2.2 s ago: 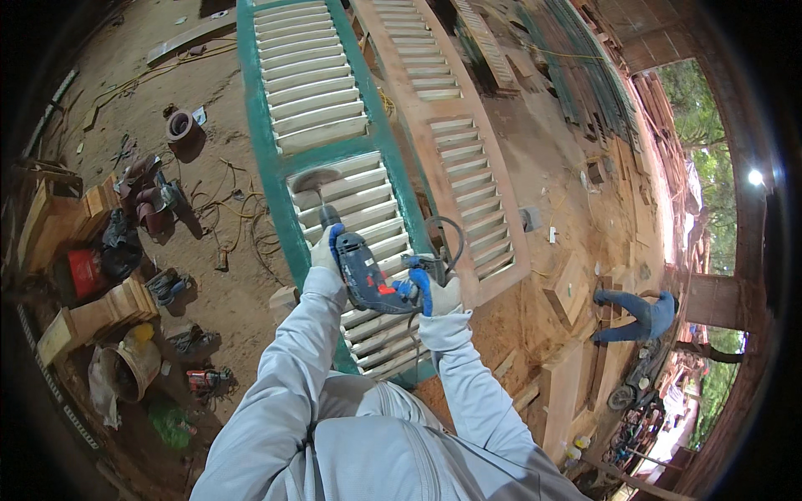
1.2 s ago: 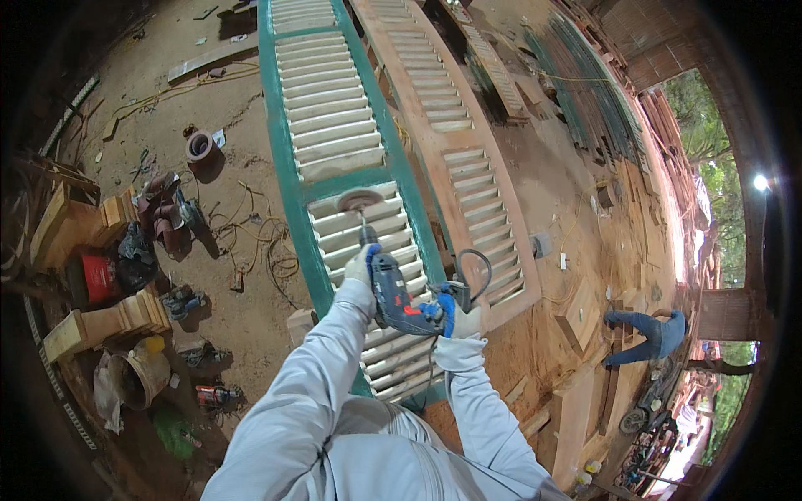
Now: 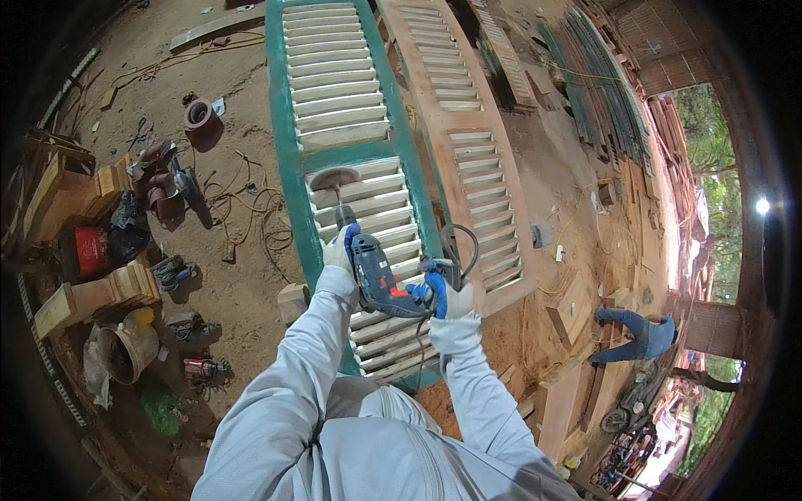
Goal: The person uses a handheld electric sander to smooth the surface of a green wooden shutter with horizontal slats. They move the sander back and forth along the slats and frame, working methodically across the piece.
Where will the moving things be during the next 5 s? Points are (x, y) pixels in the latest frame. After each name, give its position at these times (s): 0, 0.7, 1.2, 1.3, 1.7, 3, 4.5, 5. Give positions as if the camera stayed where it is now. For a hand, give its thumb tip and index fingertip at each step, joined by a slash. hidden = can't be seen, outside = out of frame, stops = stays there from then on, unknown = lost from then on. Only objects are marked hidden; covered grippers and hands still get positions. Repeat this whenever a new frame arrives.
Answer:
blue corded drill with sanding disc: (372, 273) (405, 280) (367, 290) (361, 292) (413, 274) (411, 291) (387, 220) (378, 218)
left hand: (353, 226)/(359, 233) (388, 236)/(396, 243) (349, 244)/(357, 251) (344, 246)/(350, 253) (388, 232)/(398, 240) (392, 248)/(398, 255) (377, 177)/(384, 187) (367, 174)/(371, 183)
right hand: (428, 274)/(428, 267) (456, 290)/(457, 282) (416, 306)/(412, 297) (411, 307)/(409, 296) (465, 284)/(466, 276) (466, 305)/(464, 299) (446, 227)/(446, 219) (434, 218)/(433, 214)

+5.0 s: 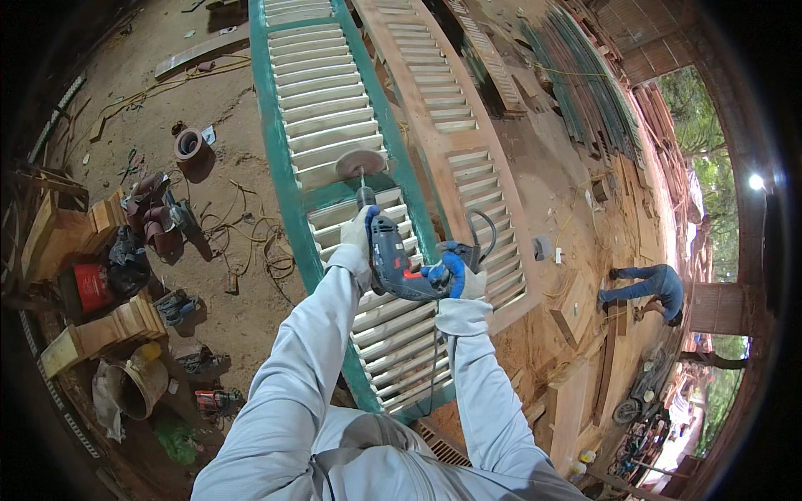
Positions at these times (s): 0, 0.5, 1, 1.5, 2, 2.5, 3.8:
blue corded drill with sanding disc: (388, 253) (361, 266) (354, 266) (394, 247) (364, 259) (399, 245) (370, 253)
left hand: (374, 207)/(378, 216) (338, 217)/(345, 227) (329, 215)/(336, 227) (373, 197)/(381, 210) (340, 212)/(347, 221) (382, 197)/(386, 208) (342, 211)/(353, 219)
right hand: (445, 252)/(443, 248) (417, 261)/(417, 252) (406, 265)/(408, 261) (449, 248)/(445, 243) (423, 251)/(423, 245) (449, 249)/(449, 242) (420, 245)/(416, 238)

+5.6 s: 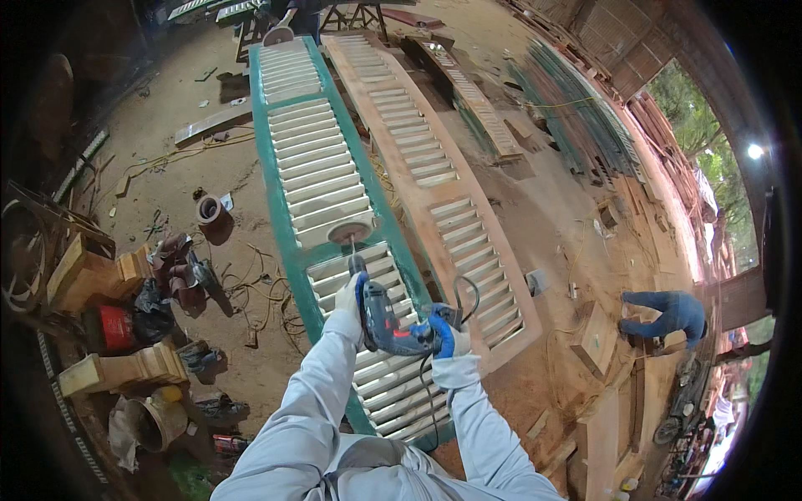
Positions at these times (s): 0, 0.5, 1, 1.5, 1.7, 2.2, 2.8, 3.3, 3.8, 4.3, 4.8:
blue corded drill with sanding disc: (378, 314) (369, 344) (375, 378) (380, 368) (376, 381) (374, 432) (309, 407) (279, 386) (275, 380) (351, 288) (363, 293)
left hand: (361, 272)/(373, 281) (359, 304)/(366, 311) (363, 339)/(368, 345) (364, 330)/(374, 337) (362, 344)/(374, 353) (355, 390)/(364, 394) (319, 364)/(324, 369) (281, 338)/(288, 346) (267, 331)/(276, 340) (356, 249)/(361, 261) (367, 256)/(371, 266)
right hand: (428, 314)/(428, 308) (428, 350)/(424, 345) (439, 387)/(438, 384) (439, 358)/(439, 358) (435, 374)/(434, 370) (442, 470)/(439, 442) outside (320, 486)/(344, 457) (332, 419)/(332, 407) (399, 319)/(398, 316) (411, 322)/(408, 322)

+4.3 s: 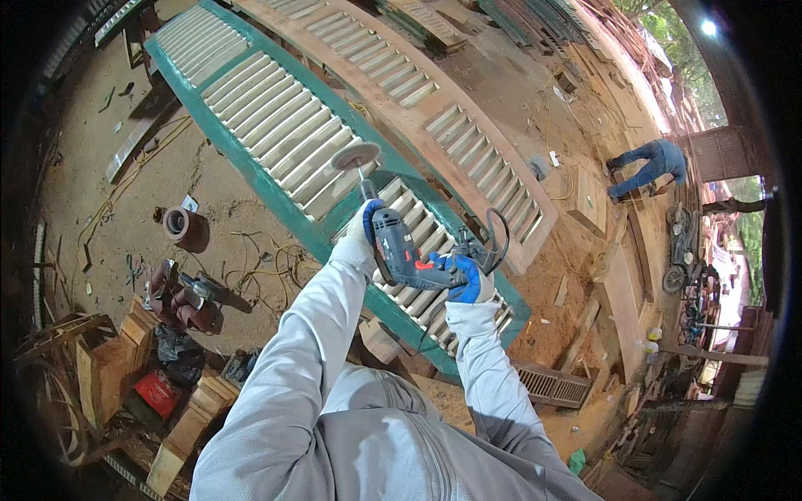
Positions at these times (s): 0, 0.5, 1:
blue corded drill with sanding disc: (395, 245) (405, 244) (383, 267)
left hand: (379, 202)/(388, 211) (389, 203)/(396, 211) (360, 234)/(368, 239)
right hand: (460, 260)/(455, 256) (468, 257)/(465, 258) (442, 278)/(441, 277)

